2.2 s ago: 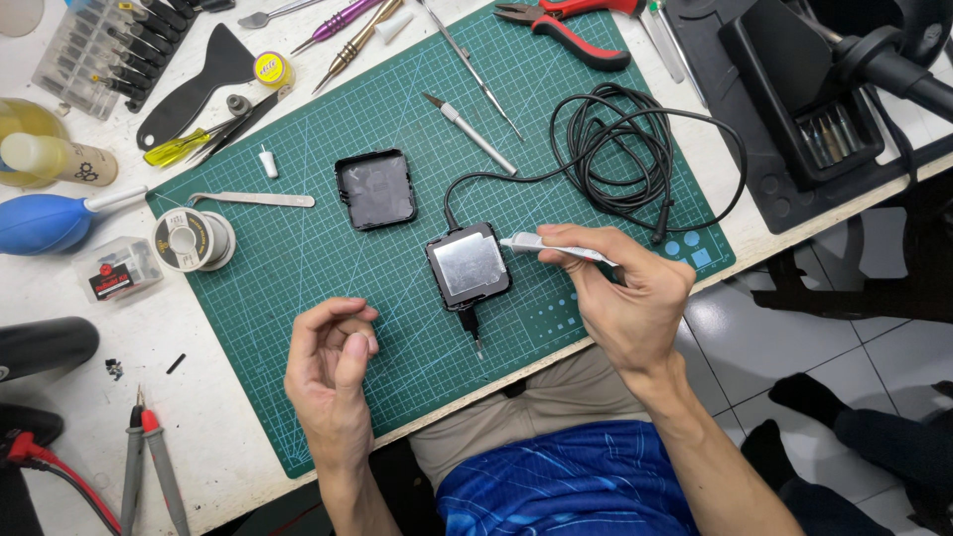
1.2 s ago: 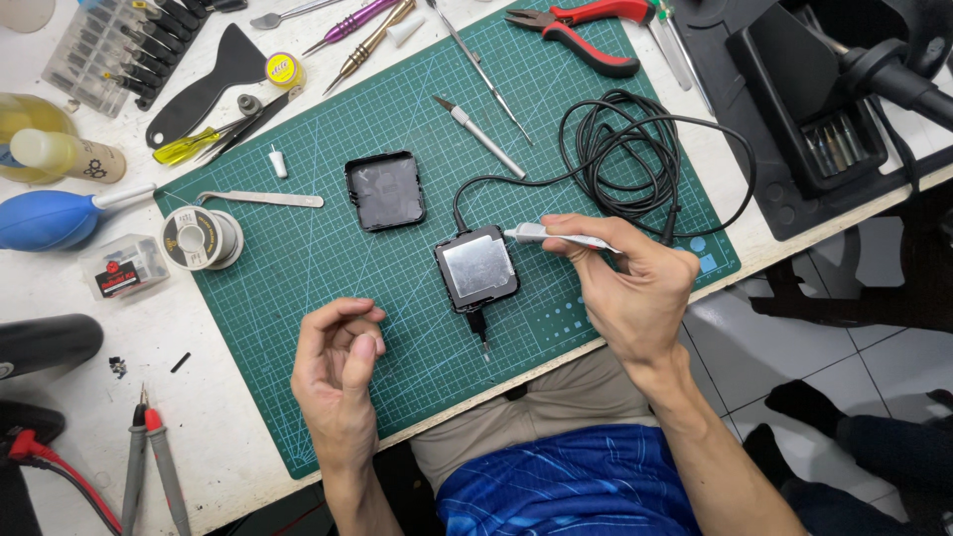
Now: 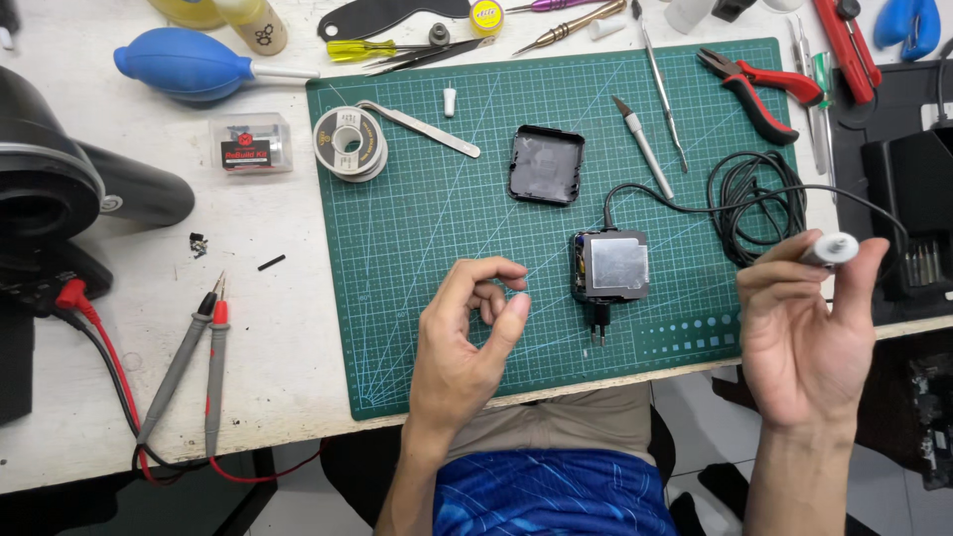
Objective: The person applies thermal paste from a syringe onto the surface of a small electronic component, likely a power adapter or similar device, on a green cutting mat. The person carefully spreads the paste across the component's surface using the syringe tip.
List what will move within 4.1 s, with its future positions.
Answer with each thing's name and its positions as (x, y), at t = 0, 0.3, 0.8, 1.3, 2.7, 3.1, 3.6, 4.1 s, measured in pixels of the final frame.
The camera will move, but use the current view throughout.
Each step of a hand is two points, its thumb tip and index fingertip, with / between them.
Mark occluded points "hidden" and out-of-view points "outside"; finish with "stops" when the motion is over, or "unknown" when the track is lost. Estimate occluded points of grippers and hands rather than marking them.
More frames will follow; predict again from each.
white paste tube: (828, 252) (753, 293) (624, 407) (771, 316) (726, 236) (711, 226) (659, 224) (639, 223)
open black power adapter with cable: (612, 266) (612, 266) (612, 266) (612, 266) (591, 260) (587, 274) (580, 289) (581, 293)
left hand: (523, 299)/(525, 276) (538, 338)/(545, 310) (594, 411)/(602, 354) (638, 353)/(582, 303) (562, 298)/(553, 271) (542, 284)/(550, 253) (535, 278)/(548, 246) (525, 278)/(533, 222)
right hand: (878, 248)/(830, 249) (781, 325)/(785, 279) (655, 439)/(636, 388) (772, 345)/(743, 312) (727, 256)/(708, 223) (718, 239)/(693, 217) (678, 244)/(657, 217) (664, 241)/(641, 211)

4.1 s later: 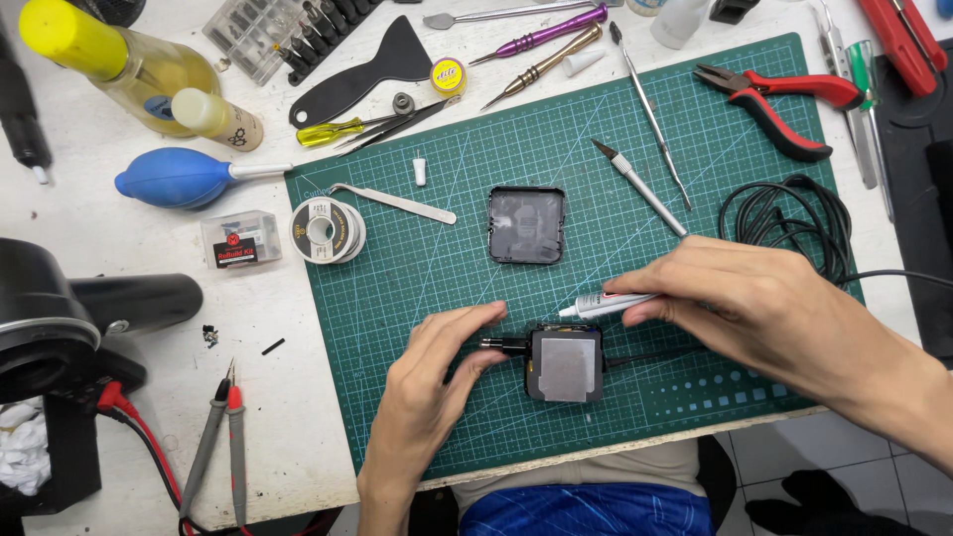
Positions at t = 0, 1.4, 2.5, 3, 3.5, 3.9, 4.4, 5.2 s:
white paste tube: (610, 302) (586, 310) (595, 310) (608, 309) (615, 311) (629, 310) (640, 312) (656, 320)
left hand: (502, 357)/(499, 304) (436, 333)/(461, 288) (438, 331)/(464, 288) (441, 329)/(464, 288) (442, 329)/(465, 288) stops
right hand: (640, 323)/(611, 290) (631, 304)/(596, 301) (644, 301)/(609, 297) (656, 299)/(620, 299) (663, 300)/(630, 298) (679, 300)/(643, 302) (693, 300)/(653, 303) (710, 307)/(670, 313)

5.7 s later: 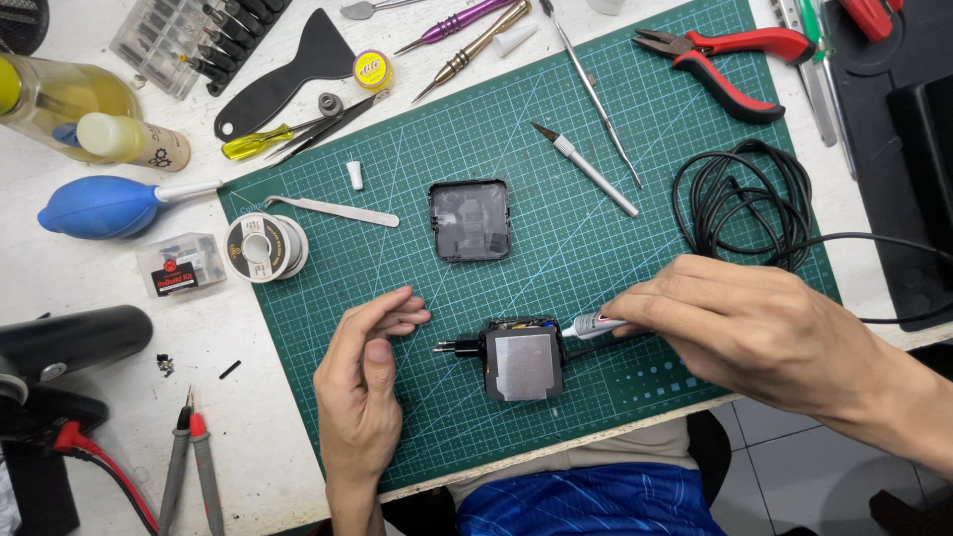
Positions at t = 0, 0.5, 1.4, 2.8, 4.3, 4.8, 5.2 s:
white paste tube: (599, 323) (598, 330) outside outside outside outside (466, 486)
small white tube cap: (354, 174) (354, 174) (354, 174) outside outside outside outside
left hand: (380, 340)/(406, 293) (379, 341)/(406, 292) outside outside outside outside (495, 495)/(480, 476)
right hand: (649, 304)/(612, 314) (650, 311)/(613, 318) outside/(415, 532) outside outside outside outside

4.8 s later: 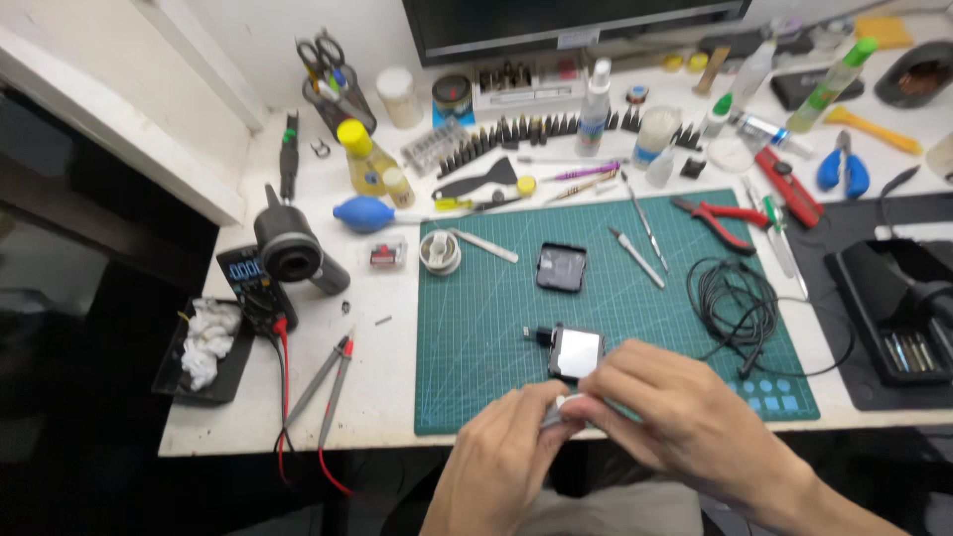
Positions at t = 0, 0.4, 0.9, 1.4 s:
white paste tube: (552, 415) (531, 404) (534, 391) (459, 393)
small white tube cap: (570, 402) (551, 409) (542, 388) (472, 380)
left hand: (576, 420)/(568, 393) (551, 407)/(539, 406) (550, 399)/(531, 386) (474, 401)/(467, 379)
right hand: (574, 404)/(594, 400) (569, 406)/(563, 394) (543, 372)/(576, 404) (476, 366)/(496, 388)

